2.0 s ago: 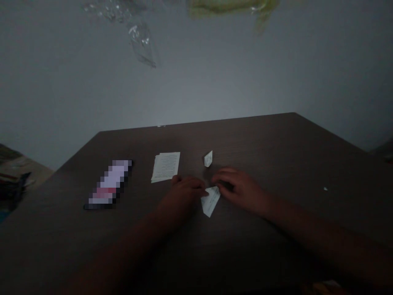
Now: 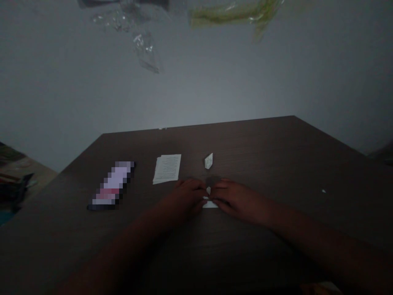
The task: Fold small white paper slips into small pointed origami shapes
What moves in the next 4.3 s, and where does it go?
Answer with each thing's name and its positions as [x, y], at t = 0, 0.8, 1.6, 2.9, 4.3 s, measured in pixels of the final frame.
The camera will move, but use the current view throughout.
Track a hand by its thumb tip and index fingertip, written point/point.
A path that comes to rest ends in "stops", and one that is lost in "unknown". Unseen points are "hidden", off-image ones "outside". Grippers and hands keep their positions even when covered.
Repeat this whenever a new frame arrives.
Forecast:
small white folded paper slip: [209, 200] [208, 192] [204, 189] stops
left hand: [200, 201]/[207, 202] [198, 191]/[201, 194] [198, 189]/[198, 191] [194, 194]/[204, 185] [194, 195]/[206, 187]
right hand: [213, 201]/[211, 206] [213, 193]/[209, 195] [210, 204]/[203, 195] [212, 202]/[205, 189] [216, 189]/[211, 178]

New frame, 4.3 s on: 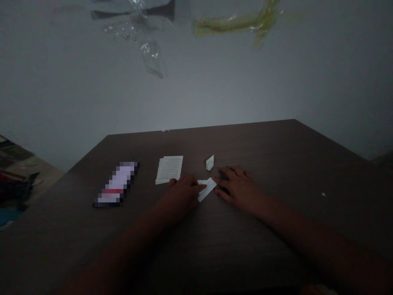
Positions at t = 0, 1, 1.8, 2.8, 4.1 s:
small white folded paper slip: [206, 188] [205, 188] [207, 187] [214, 186] [209, 189]
left hand: [195, 196]/[207, 189] [201, 208]/[198, 213] [199, 198]/[201, 199] [202, 196]/[208, 189] [201, 191]/[203, 195]
right hand: [217, 190]/[212, 179] [215, 199]/[204, 191] [216, 189]/[213, 179] [217, 196]/[215, 195] [216, 187]/[217, 192]

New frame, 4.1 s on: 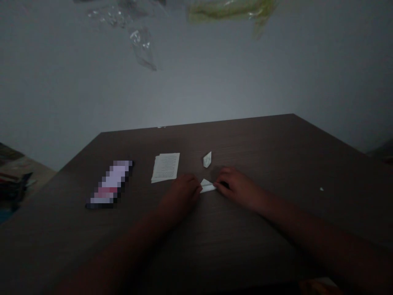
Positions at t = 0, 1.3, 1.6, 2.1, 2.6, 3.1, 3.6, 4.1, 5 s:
left hand: [198, 188]/[201, 193] [194, 188]/[201, 188] [195, 188]/[200, 189] [193, 187]/[203, 188] [191, 188]/[204, 188] [199, 189]/[203, 188] [197, 192]/[200, 191] [199, 198]/[201, 195] [200, 196]/[201, 192]
right hand: [213, 184]/[215, 189] [205, 210]/[196, 196] [204, 210]/[196, 196] [204, 212]/[196, 195] [204, 212]/[196, 199] [203, 218]/[196, 200] [207, 193]/[200, 194] [206, 190]/[205, 193] [212, 186]/[208, 185]

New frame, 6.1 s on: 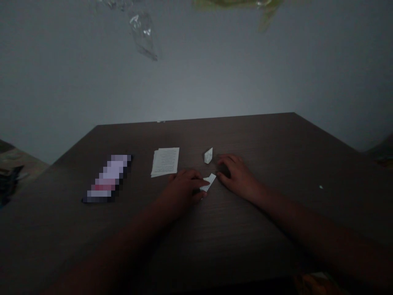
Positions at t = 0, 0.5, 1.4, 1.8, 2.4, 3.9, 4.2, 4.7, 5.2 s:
small white folded paper slip: [208, 182] [207, 183] [207, 184] [208, 186] [207, 186] [209, 192] stops
left hand: [202, 193]/[208, 186] [205, 206]/[208, 192] [202, 209]/[205, 205] [201, 201]/[211, 198] [195, 192]/[196, 194] [197, 193]/[203, 192] [202, 194]/[209, 190] [198, 195]/[204, 196] [198, 192]/[203, 193]
right hand: [218, 173]/[214, 167] [220, 185]/[212, 182] [224, 180]/[215, 178] [217, 186]/[211, 187] [216, 189]/[209, 185] [213, 192]/[212, 191] [209, 194]/[204, 191] [213, 195]/[211, 193] [210, 191]/[209, 193]

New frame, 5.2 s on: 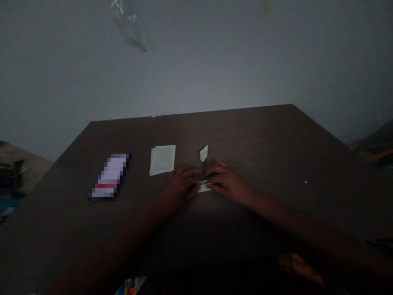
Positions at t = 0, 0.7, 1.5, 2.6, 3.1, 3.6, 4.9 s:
small white folded paper slip: [204, 186] [205, 182] [202, 177] [202, 177] [202, 177] [202, 177] [200, 174]
left hand: [195, 186]/[199, 187] [200, 188]/[200, 184] [192, 178]/[196, 180] [192, 179]/[192, 179] [192, 180]/[192, 179] [194, 179]/[194, 182] [191, 175]/[192, 179]
right hand: [206, 185]/[205, 187] [206, 182]/[207, 183] [208, 178]/[206, 180] [207, 179]/[207, 180] [206, 179]/[206, 180] [206, 179]/[204, 179] [208, 177]/[208, 176]

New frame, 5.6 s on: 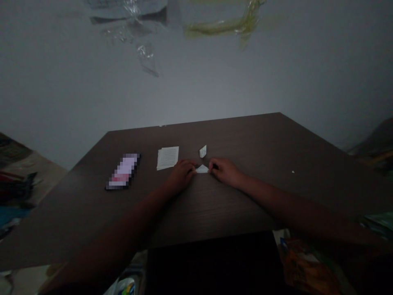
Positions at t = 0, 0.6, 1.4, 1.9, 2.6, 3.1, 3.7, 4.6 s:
small white folded paper slip: [202, 170] [203, 168] [203, 171] [202, 171] [203, 171] [204, 172] [203, 171] [204, 182]
left hand: [194, 172]/[195, 175] [194, 169]/[195, 172] [198, 177]/[196, 180] [192, 175]/[192, 176] [192, 175]/[193, 177] [194, 174]/[194, 178] [194, 176]/[192, 178] [200, 186]/[206, 175]
right hand: [213, 171]/[209, 173] [212, 168]/[210, 169] [210, 172]/[208, 172] [212, 174]/[208, 174] [213, 173]/[210, 174] [212, 173]/[210, 174] [210, 172]/[207, 173] [205, 180]/[203, 174]

